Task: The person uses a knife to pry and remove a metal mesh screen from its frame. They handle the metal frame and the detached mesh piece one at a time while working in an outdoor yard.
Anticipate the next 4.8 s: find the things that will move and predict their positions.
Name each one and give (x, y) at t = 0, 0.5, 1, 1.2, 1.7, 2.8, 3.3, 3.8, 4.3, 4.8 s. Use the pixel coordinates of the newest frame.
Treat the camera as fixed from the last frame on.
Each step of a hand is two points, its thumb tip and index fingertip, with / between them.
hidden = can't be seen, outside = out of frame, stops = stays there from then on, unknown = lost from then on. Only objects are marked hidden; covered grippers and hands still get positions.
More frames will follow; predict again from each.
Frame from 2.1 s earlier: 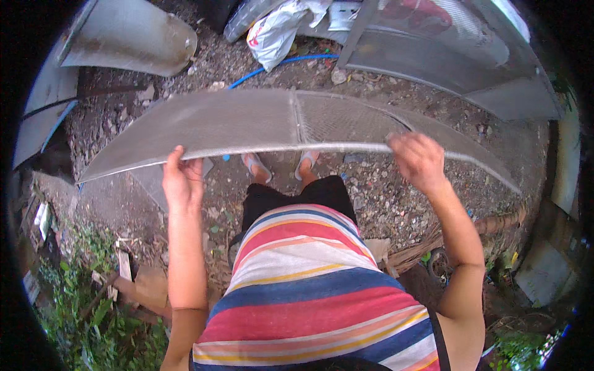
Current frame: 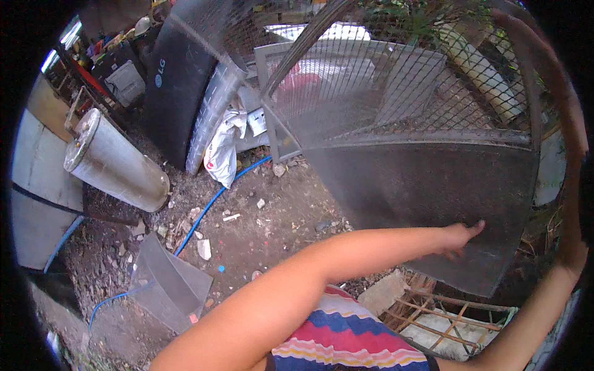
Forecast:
metal-framed mesh screen: (399, 130) (342, 167) (319, 165) (305, 152) (313, 127) (318, 126) (315, 124) (317, 123) (311, 117) (311, 117)
left hand: (483, 226)/(469, 239) (330, 90)/(327, 76) (306, 87)/(299, 83) (300, 77)/(293, 74) (291, 89)/(286, 89) (285, 90)/(280, 90) (283, 91)/(278, 89) (284, 88)/(279, 81) (298, 120)/(289, 114) (296, 181)/(286, 189)

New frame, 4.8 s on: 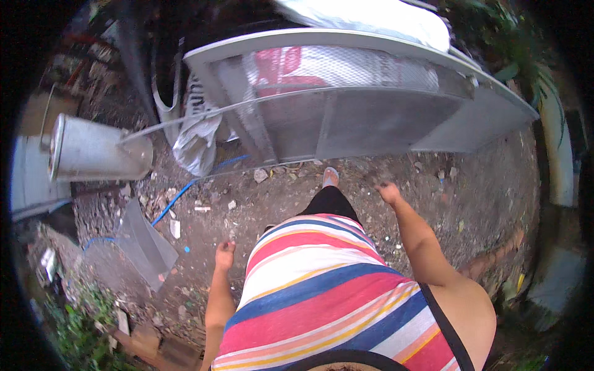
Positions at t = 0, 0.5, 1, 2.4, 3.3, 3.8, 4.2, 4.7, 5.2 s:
knife with pale handle: hidden hidden hidden hidden hidden hidden (48, 168) (48, 168) (53, 151)
left hand: (237, 240)/(229, 238) (228, 296)/(227, 293) (182, 277)/(179, 275) (327, 89)/(329, 81) (321, 101)/(329, 88) (228, 285)/(224, 284) (195, 278)/(197, 280) (121, 210)/(120, 209) (64, 132)/(59, 132)
right hand: (380, 191)/(387, 186) (265, 170)/(274, 167) (333, 119)/(342, 122) (341, 86)/(338, 89) (324, 127)/(326, 124) (294, 181)/(295, 175) (177, 186)/(180, 175) (170, 184)/(175, 174) (180, 221)/(191, 216)

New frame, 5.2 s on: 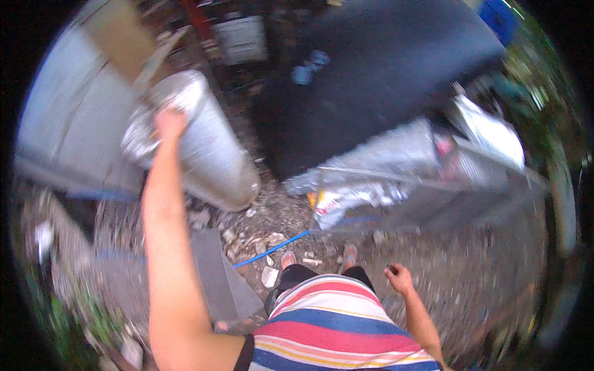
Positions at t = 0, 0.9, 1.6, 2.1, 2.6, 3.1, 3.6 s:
metal-framed mesh screen: (418, 204) (418, 204) (418, 204) (418, 204) (513, 202) (503, 202) (499, 203)
knife with pale handle: (160, 125) (447, 259) (486, 281) (516, 237) (522, 206) stops
left hand: (196, 110)/(180, 106) (423, 256)/(422, 254) (474, 252)/(473, 249) (516, 204)/(518, 196) (520, 189)/(519, 186) (517, 185)/(517, 179) (517, 184)/(517, 178)
right hand: (390, 272)/(394, 267) (440, 271)/(438, 264) (482, 280)/(481, 281) (513, 239)/(512, 237) (518, 207)/(515, 202) (518, 201)/(517, 197) (519, 198)/(517, 194)

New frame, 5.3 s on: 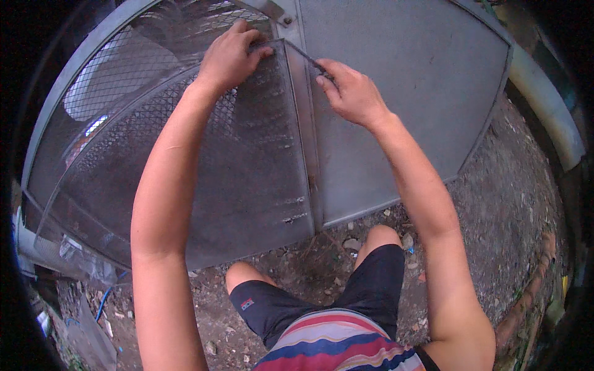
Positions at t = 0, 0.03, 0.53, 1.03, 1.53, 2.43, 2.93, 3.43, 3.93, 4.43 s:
metal-framed mesh screen: (190, 172) (190, 172) (191, 172) (178, 171) (178, 170) (179, 176) (187, 174) (170, 183) (170, 183) (165, 192)
knife with pale handle: (320, 70) (313, 74) (331, 119) (342, 148) (348, 151) (290, 79) (283, 72) (282, 73) (287, 75) (216, 91)
left hand: (268, 49)/(258, 36) (267, 49)/(258, 37) (273, 51)/(281, 33) (265, 45)/(280, 36) (269, 38)/(279, 31) (274, 43)/(272, 34) (260, 42)/(261, 38) (154, 63)/(155, 60) (98, 117)/(105, 107) (184, 86)/(173, 89)
right hand: (316, 81)/(317, 65) (312, 83)/(312, 66) (325, 124)/(330, 115) (336, 150)/(337, 143) (341, 154)/(340, 146) (290, 90)/(299, 85) (276, 87)/(288, 84) (277, 88)/(289, 83) (279, 87)/(291, 78) (212, 106)/(225, 89)

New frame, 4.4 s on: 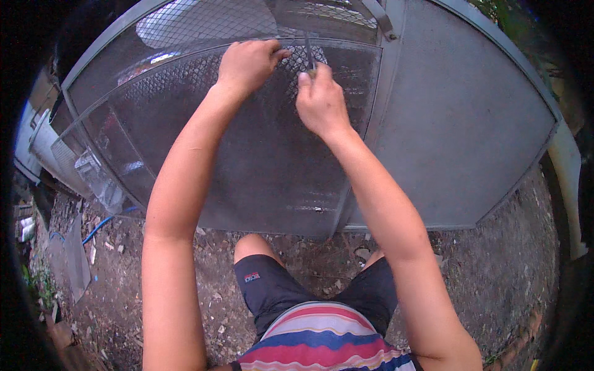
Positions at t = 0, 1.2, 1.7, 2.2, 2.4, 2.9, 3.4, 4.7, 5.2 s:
metal-framed mesh screen: (218, 139) (192, 141) (195, 152) (200, 143) (192, 143) stops
knife with pale handle: (311, 67) (307, 65) (311, 63) (223, 71) (222, 69) (225, 68) (230, 66) (168, 83) (198, 149)
left hand: (283, 51)/(268, 49) (95, 126)/(96, 129) (219, 47)/(202, 61) (203, 51)/(203, 56) (193, 53)/(190, 58) (67, 133)/(70, 137) (146, 75)/(134, 87) (49, 212)/(52, 217) (143, 225)/(142, 225)
right hand: (304, 78)/(318, 69) (300, 75)/(313, 69) (299, 76)/(314, 67) (216, 80)/(229, 74) (216, 81)/(229, 74) (218, 78)/(230, 71) (222, 79)/(234, 68) (163, 92)/(175, 84) (203, 163)/(208, 149)

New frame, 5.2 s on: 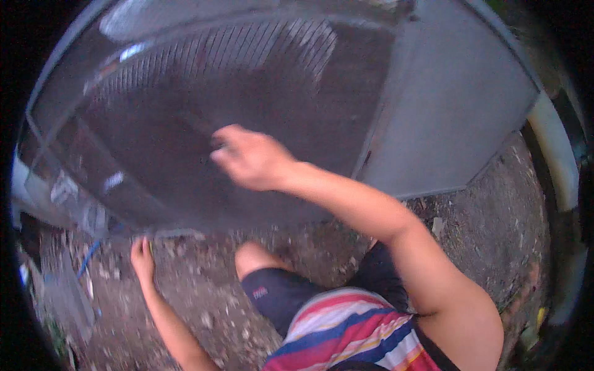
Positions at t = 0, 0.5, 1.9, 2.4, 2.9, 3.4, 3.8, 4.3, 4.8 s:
metal-framed mesh screen: (186, 130) (186, 130) (186, 130) (219, 123) (228, 121) (242, 123) (233, 122) (177, 146) (218, 148)
knife with pale handle: (213, 139) (371, 199) (384, 213) (426, 132) (429, 82) (425, 79) (410, 83) (407, 74) (414, 73)
left hand: (143, 238)/(142, 238) (196, 304)/(197, 305) (340, 161)/(336, 127) (392, 29)/(385, 14) (386, 31)/(370, 17) (387, 31)/(374, 17) (385, 31)/(372, 18) (379, 39)/(367, 34) (380, 43)/(374, 38)
right hand: (223, 155)/(225, 138) (367, 206)/(367, 199) (383, 214)/(382, 207) (429, 140)/(424, 131) (433, 88)/(427, 85) (427, 81)/(424, 80) (415, 86)/(410, 82) (410, 76)/(406, 80) (415, 68)/(406, 87)

